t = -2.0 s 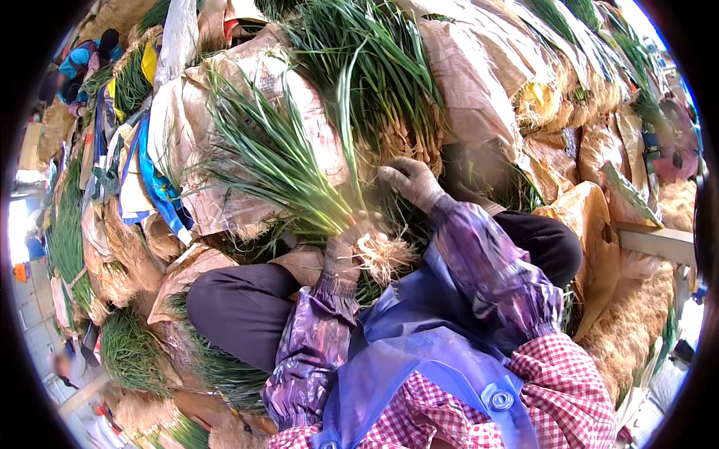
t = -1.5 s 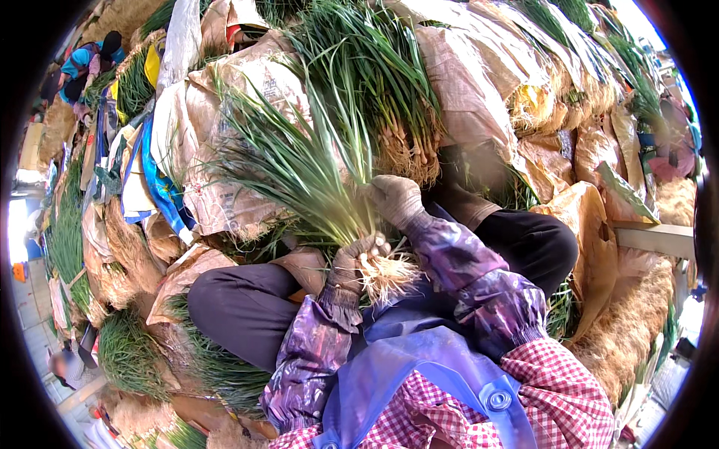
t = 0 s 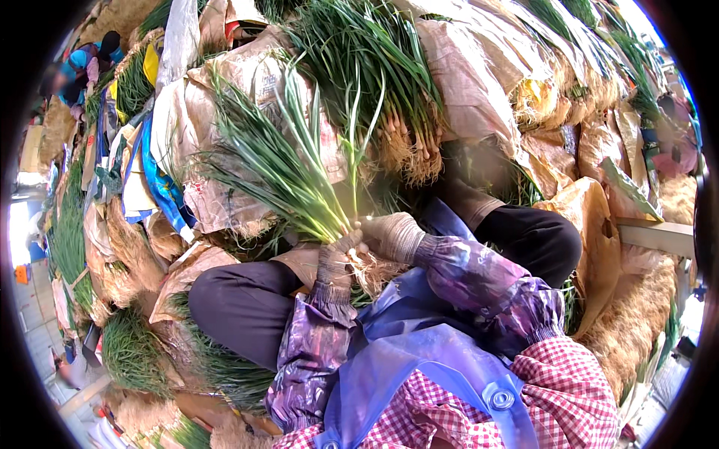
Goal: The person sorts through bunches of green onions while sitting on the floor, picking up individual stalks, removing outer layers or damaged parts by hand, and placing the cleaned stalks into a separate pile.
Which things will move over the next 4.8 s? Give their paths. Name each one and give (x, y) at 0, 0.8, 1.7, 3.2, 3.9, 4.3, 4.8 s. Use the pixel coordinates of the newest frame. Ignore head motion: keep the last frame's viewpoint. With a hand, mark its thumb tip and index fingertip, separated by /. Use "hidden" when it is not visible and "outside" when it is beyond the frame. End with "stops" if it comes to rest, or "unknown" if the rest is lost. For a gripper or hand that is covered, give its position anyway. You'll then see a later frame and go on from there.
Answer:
bunch of green onions: (301, 196) (303, 209) (305, 204) (297, 190) (306, 169) (310, 175) (309, 183)
green onion stalk: (354, 185) (364, 199) (353, 193) (341, 184) (341, 163) hidden hidden
green onion stalk: hidden hidden hidden hidden (403, 108) (365, 176) (359, 182)
left hand: (357, 236)/(355, 228) (329, 270)/(333, 259) (331, 277)/(331, 259) (339, 237)/(343, 219) (343, 209)/(358, 197) (352, 209)/(356, 212) (352, 225)/(357, 206)
right hand: (365, 239)/(364, 229) (420, 214)/(424, 212) (399, 206)/(402, 209) (363, 216)/(356, 210) (396, 126)/(411, 126) (377, 221)/(378, 216) (370, 173)/(367, 179)

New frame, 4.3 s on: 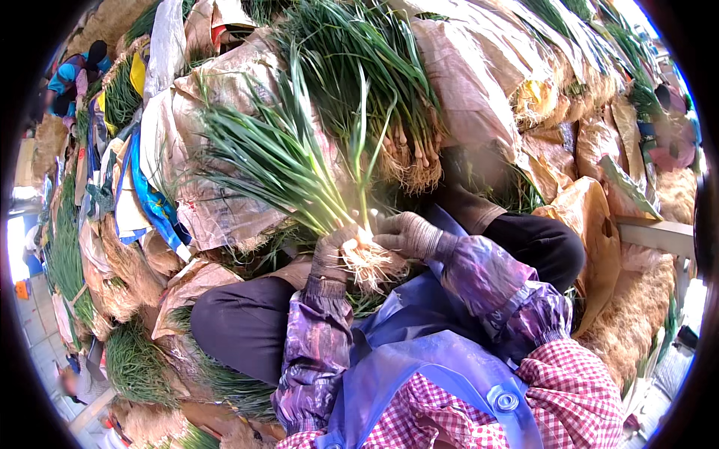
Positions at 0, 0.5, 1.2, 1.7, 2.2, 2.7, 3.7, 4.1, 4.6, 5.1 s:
bunch of green onions: (306, 193) (304, 202) (292, 215) (296, 202) (301, 212) (303, 200) (319, 202) (293, 213) (301, 205) (313, 209)
green onion stalk: (362, 191) (356, 197) (345, 196) hidden hidden hidden hidden hidden hidden hidden
green onion stalk: hidden hidden hidden (376, 128) (342, 198) hidden hidden hidden hidden hidden
green onion stalk: hidden hidden hidden hidden hidden (412, 120) (376, 193) (338, 191) hidden hidden
green onion stalk: hidden hidden hidden hidden hidden hidden hidden hidden (394, 118) (367, 182)
left hand: (350, 227)/(354, 228) (351, 244)/(355, 222) (337, 265)/(343, 234) (348, 239)/(350, 227) (343, 253)/(345, 235) (342, 239)/(352, 233) (350, 248)/(357, 231) (336, 245)/(343, 227) (340, 242)/(356, 229) (341, 256)/(357, 251)
right hand: (376, 238)/(377, 231) (366, 186)/(364, 192) (410, 218)/(404, 218) (388, 179)/(396, 178) (369, 184)/(368, 189) (413, 143)/(418, 139) (381, 183)/(371, 193) (430, 185)/(427, 194) (405, 172)/(413, 169) (364, 199)/(358, 199)

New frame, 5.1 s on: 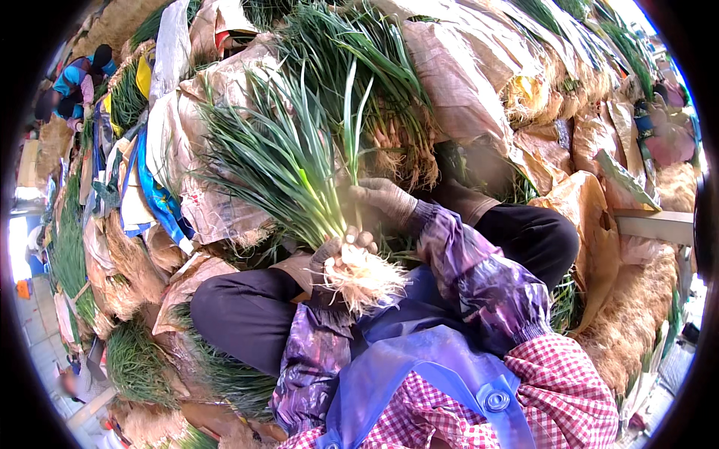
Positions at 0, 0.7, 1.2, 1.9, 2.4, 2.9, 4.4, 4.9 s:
bunch of green onions: (303, 200) (295, 200) (278, 199) (282, 191) (296, 195) (295, 203) (286, 198) (291, 206)
green onion stalk: (354, 174) (314, 179) hidden hidden hidden hidden hidden hidden
green onion stalk: hidden hidden hidden (369, 112) (359, 192) (345, 194) hidden hidden
green onion stalk: hidden hidden hidden hidden hidden hidden (353, 139) (338, 188)
left hand: (330, 244)/(346, 239) (318, 246)/(333, 226) (296, 250)/(310, 232) (309, 232)/(323, 214) (328, 232)/(344, 226) (328, 245)/(342, 238) (320, 231)/(331, 219) (333, 243)/(346, 231)
right hand: (352, 191)/(347, 193) (408, 162)/(416, 155) (333, 212)/(333, 203) (374, 144)/(382, 143) (369, 250)/(358, 243) (372, 179)/(377, 184) (380, 187)/(376, 184) (346, 202)/(349, 205)

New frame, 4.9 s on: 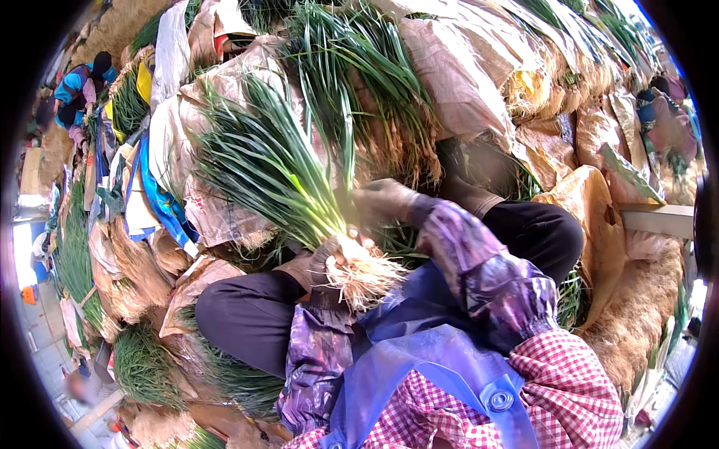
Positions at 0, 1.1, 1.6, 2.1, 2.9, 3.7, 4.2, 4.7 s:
bunch of green onions: (301, 202) (302, 204) (274, 199) (301, 196) (300, 200) (305, 199) (306, 200) (310, 204)
green onion stalk: hidden hidden hidden hidden hidden (368, 146) (358, 186) (365, 184)
left hand: (342, 240)/(355, 228) (328, 244)/(349, 234) (301, 239)/(317, 202) (325, 238)/(349, 222) (332, 236)/(351, 228) (331, 240)/(346, 232) (328, 251)/(343, 242) (329, 253)/(345, 244)
right hand: (356, 199)/(359, 202) (345, 186)/(341, 192) (354, 185)/(362, 185) (342, 206)/(343, 196) (357, 189)/(356, 199) (369, 174)/(371, 170) (365, 179)/(366, 187) (376, 170)/(382, 174)

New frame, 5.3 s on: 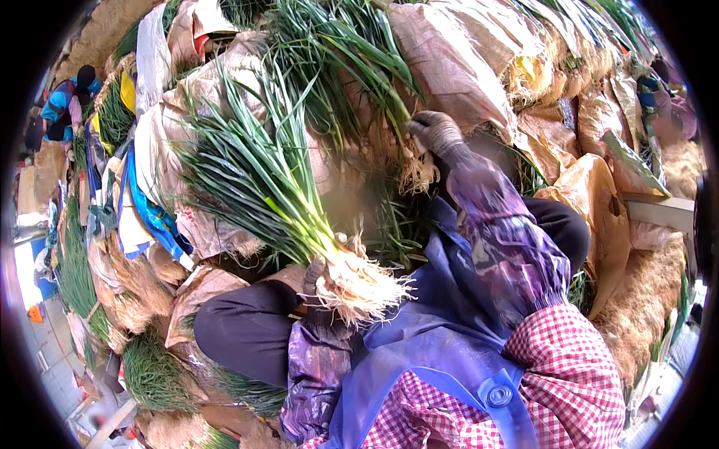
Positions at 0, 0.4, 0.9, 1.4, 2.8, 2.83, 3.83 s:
bunch of green onions: (290, 216) (295, 217) (295, 220) (301, 221) (261, 231) (261, 231) (298, 211)
green onion stalk: (401, 112) (354, 175) (335, 200) hidden hidden hidden hidden
green onion stalk: hidden hidden hidden hidden (398, 159) (398, 171) (376, 184)
left hand: (313, 261)/(333, 249) (318, 260)/(338, 247) (318, 260)/(338, 247) (318, 260)/(338, 247) (274, 265)/(290, 245) (274, 264)/(290, 245) (327, 250)/(353, 233)
right hand: (415, 128)/(422, 123) (358, 217)/(360, 206) (340, 195)/(342, 188) (342, 197)/(348, 193) (397, 160)/(396, 166) (402, 170)/(400, 176) (375, 199)/(373, 191)

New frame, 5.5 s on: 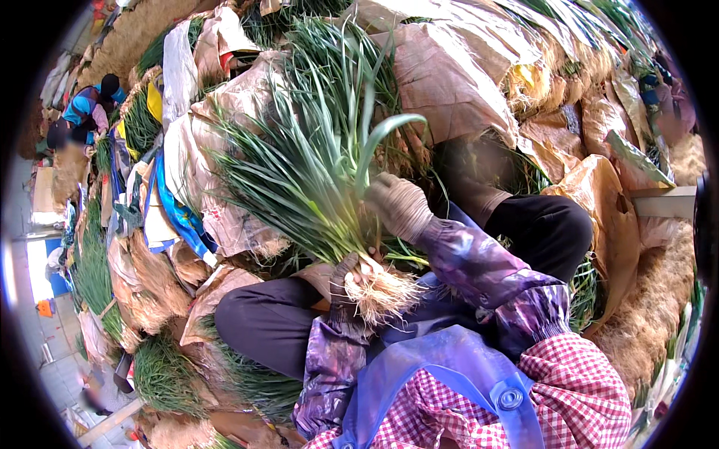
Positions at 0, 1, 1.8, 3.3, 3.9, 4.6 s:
bunch of green onions: (331, 213) (328, 212) (327, 209) (335, 222) (253, 247) (220, 223)
left hand: (350, 254)/(374, 243) (348, 256)/(372, 246) (341, 259)/(363, 248) (375, 246)/(398, 254) (290, 240)/(316, 227) (204, 187)/(231, 171)
right hand: (366, 216)/(365, 200) (387, 172)/(384, 173) (337, 219)/(333, 202) (345, 225)/(353, 191) (389, 239)/(401, 179) (367, 239)/(363, 231)

